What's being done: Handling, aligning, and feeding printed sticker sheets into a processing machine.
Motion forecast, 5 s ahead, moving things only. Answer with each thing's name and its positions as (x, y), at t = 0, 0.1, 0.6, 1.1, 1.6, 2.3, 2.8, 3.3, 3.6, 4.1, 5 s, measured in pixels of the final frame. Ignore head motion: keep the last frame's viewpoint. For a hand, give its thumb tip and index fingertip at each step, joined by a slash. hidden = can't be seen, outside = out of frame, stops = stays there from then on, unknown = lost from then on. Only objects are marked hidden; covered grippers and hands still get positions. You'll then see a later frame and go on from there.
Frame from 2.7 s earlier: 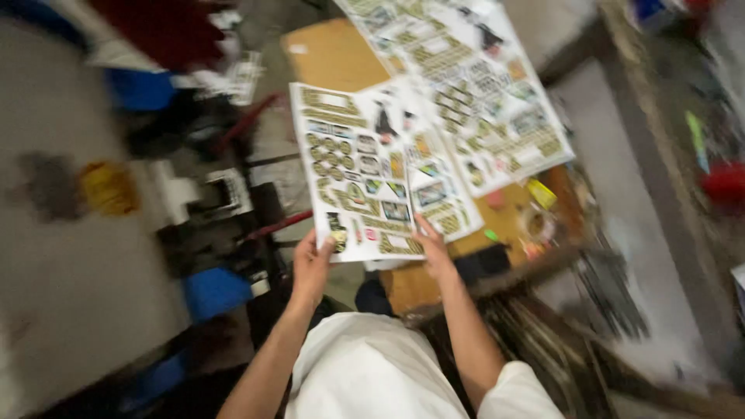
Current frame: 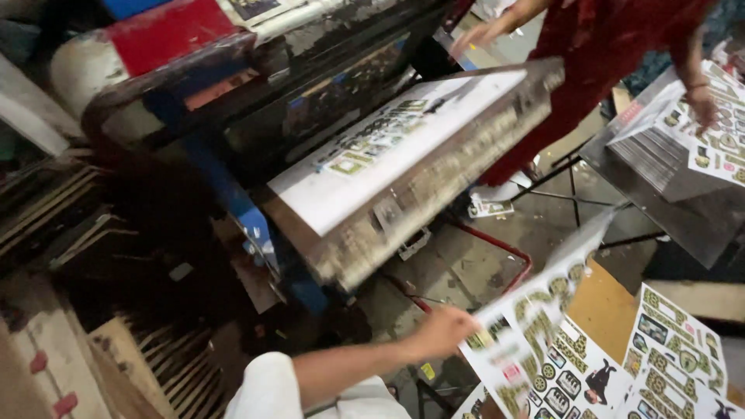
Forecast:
printed sticker sheet: (538, 320) (500, 274) (455, 157) (716, 119) stops
printed sticker sheet: (570, 378) (570, 378) (570, 378) (570, 378) (516, 382) (531, 360) (483, 182) (436, 136) stops
printed sticker sheet: hidden hidden hidden hidden hidden (538, 393) (538, 393) (538, 393) (538, 393) (516, 380) (544, 379)
left hand: (475, 324)/(477, 329) (442, 273)/(441, 279) (378, 160)/(373, 161) (376, 251)/(372, 265) outside (500, 407)/(504, 407) (399, 209)/(392, 216) (344, 181)/(336, 177) (386, 274)/(387, 277) (436, 416)/(434, 409) (450, 303)/(448, 307)

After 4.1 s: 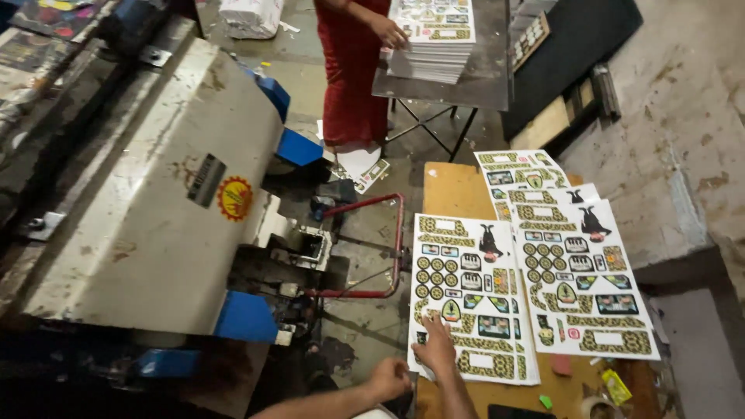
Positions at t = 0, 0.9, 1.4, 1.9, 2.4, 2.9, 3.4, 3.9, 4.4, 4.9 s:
printed sticker sheet: (468, 297) (478, 280) (478, 280) (478, 280) (478, 312) (506, 316) (363, 230) (223, 205) (199, 209) (199, 209)
left hand: (415, 380)/(412, 376) (320, 286)/(325, 289) (219, 242)/(218, 244) (193, 284)/(189, 278) (401, 397)/(406, 391) (474, 373)/(476, 359) (322, 299)/(333, 304) (222, 255)/(221, 258) (265, 330)/(271, 330) (433, 402)/(430, 397)
right hand: (413, 347)/(425, 316) (422, 289)/(412, 280) (307, 243)/(310, 225) (396, 306)/(403, 279) (417, 370)/(435, 337) (527, 390)/(550, 377) (429, 302)/(423, 284) (314, 261)/(321, 236) (425, 363)/(447, 332) (448, 365)/(472, 342)

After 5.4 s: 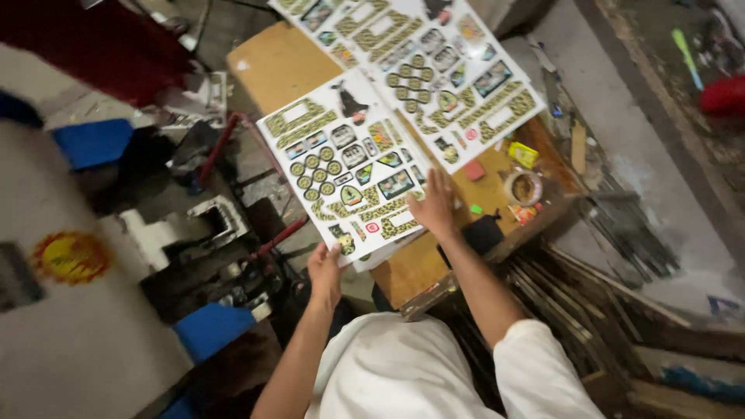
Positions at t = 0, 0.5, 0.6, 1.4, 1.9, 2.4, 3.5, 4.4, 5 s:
printed sticker sheet: (347, 165) (156, 184) (107, 185) outside outside outside outside outside hidden
printed sticker sheet: hidden (339, 180) (339, 180) (339, 180) (362, 178) (361, 167) (26, 248) hidden hidden
printed sticker sheet: hidden hidden hidden hidden hidden hidden (246, 209) (358, 180) (362, 163)
left hand: (338, 247)/(339, 238) (161, 306)/(176, 298) (123, 312)/(138, 303) (84, 395)/(97, 386) (349, 280)/(356, 279) (364, 234)/(372, 232) (63, 316)/(67, 319) (365, 271)/(358, 264) (349, 228)/(348, 218)
right hand: (405, 197)/(427, 171) (275, 212)/(261, 195) (227, 216)/(216, 199) (285, 238)/(273, 218) (354, 246)/(345, 217) (416, 206)/(423, 184) (138, 253)/(122, 232) (347, 247)/(344, 214) (426, 198)/(431, 179)

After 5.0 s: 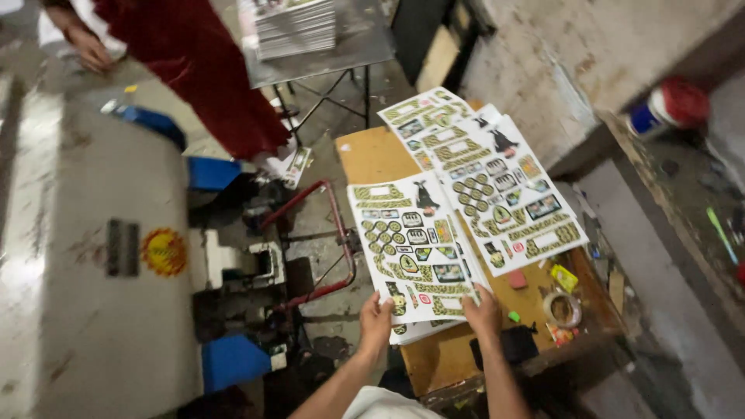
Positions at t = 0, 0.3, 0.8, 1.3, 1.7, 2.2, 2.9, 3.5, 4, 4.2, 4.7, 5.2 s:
printed sticker sheet: (417, 248) (317, 237) (154, 260) outside stops
printed sticker sheet: hidden (419, 238) (419, 238) (419, 238) (425, 263) (429, 261) (297, 202) (190, 233) hidden hidden hidden outside
printed sticker sheet: hidden hidden hidden hidden hidden hidden (403, 250) (403, 250) (403, 250) (425, 268) (432, 264) (305, 250)
left hand: (391, 301)/(391, 292) (303, 303)/(310, 303) (146, 311)/(149, 314) (111, 353)/(117, 349) (361, 356)/(359, 356) (415, 320)/(416, 320) (240, 303)/(254, 304) (125, 319)/(121, 326) (289, 353)/(295, 349) (377, 358)/(378, 357) (427, 318)/(429, 316) (291, 316)/(298, 319)
right hand: (463, 297)/(471, 281) (396, 274)/(385, 269) (234, 278)/(235, 256) (308, 279)/(302, 265) (387, 332)/(396, 299) (420, 315)/(431, 292) (358, 252)/(346, 246) (230, 276)/(221, 257) (388, 320)/(396, 287) (395, 330)/(399, 297) (459, 311)/(472, 291) (398, 283)/(389, 276)

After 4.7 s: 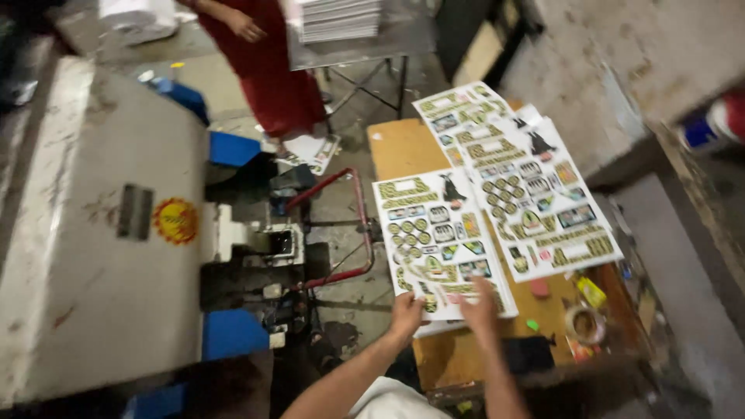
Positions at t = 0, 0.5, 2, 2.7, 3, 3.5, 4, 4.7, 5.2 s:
printed sticker sheet: (433, 244) (314, 215) hidden hidden outside stops
printed sticker sheet: hidden (424, 241) (423, 246) (415, 239) (309, 196) (174, 195) (102, 229) stops
printed sticker sheet: hidden hidden hidden (448, 219) (448, 219) (448, 219) (448, 219) (433, 238) (412, 233)
left hand: (423, 298)/(426, 297) (287, 278)/(294, 283) (375, 326)/(373, 325) (403, 280)/(405, 268) (284, 272)/(293, 275) (157, 251)/(160, 254) (133, 299)/(143, 301) (406, 308)/(402, 308) (402, 284)/(405, 278)
right hand: (456, 295)/(471, 276) (397, 261)/(390, 254) (391, 301)/(395, 270) (469, 281)/(473, 270) (390, 240)/(378, 234) (246, 219)/(245, 198) (348, 255)/(340, 238) (398, 291)/(405, 266) (463, 289)/(468, 276)

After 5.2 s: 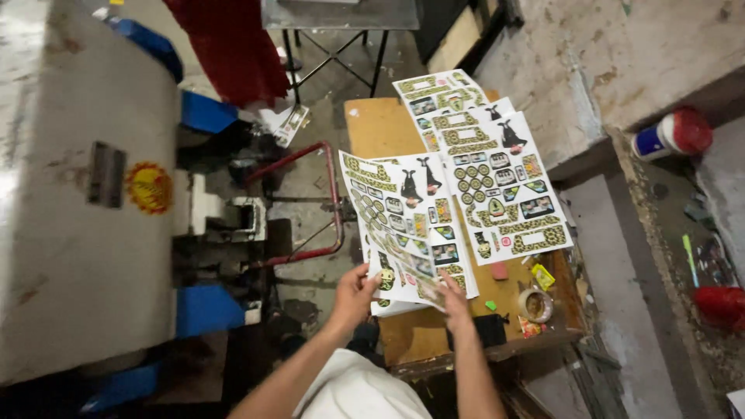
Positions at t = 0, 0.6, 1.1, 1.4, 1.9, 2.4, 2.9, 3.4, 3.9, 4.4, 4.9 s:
printed sticker sheet: (393, 227) (230, 148) outside stops
printed sticker sheet: (433, 227) (433, 227) (433, 227) (433, 227) (406, 235) (397, 234) (243, 154) (131, 176) outside hidden hidden
printed sticker sheet: hidden hidden hidden hidden hidden hidden (405, 224) (405, 224) (405, 224) (402, 236) (390, 231)
left hand: (379, 279)/(383, 272) (153, 229)/(163, 237) (82, 254)/(85, 255) (139, 296)/(152, 295) (369, 328)/(370, 326) (370, 293)/(375, 293) (205, 244)/(216, 247) (106, 243)/(112, 247) (179, 293)/(174, 284) (375, 308)/(368, 303) (361, 273)/(363, 263)
right hand: (438, 286)/(443, 273) (260, 200)/(260, 181) (231, 218)/(222, 200) (345, 267)/(357, 241) (373, 291)/(390, 261) (434, 280)/(463, 263) (315, 216)/(312, 192) (214, 215)/(214, 192) (343, 279)/(353, 250) (362, 287)/(376, 256) (435, 286)/(439, 276)

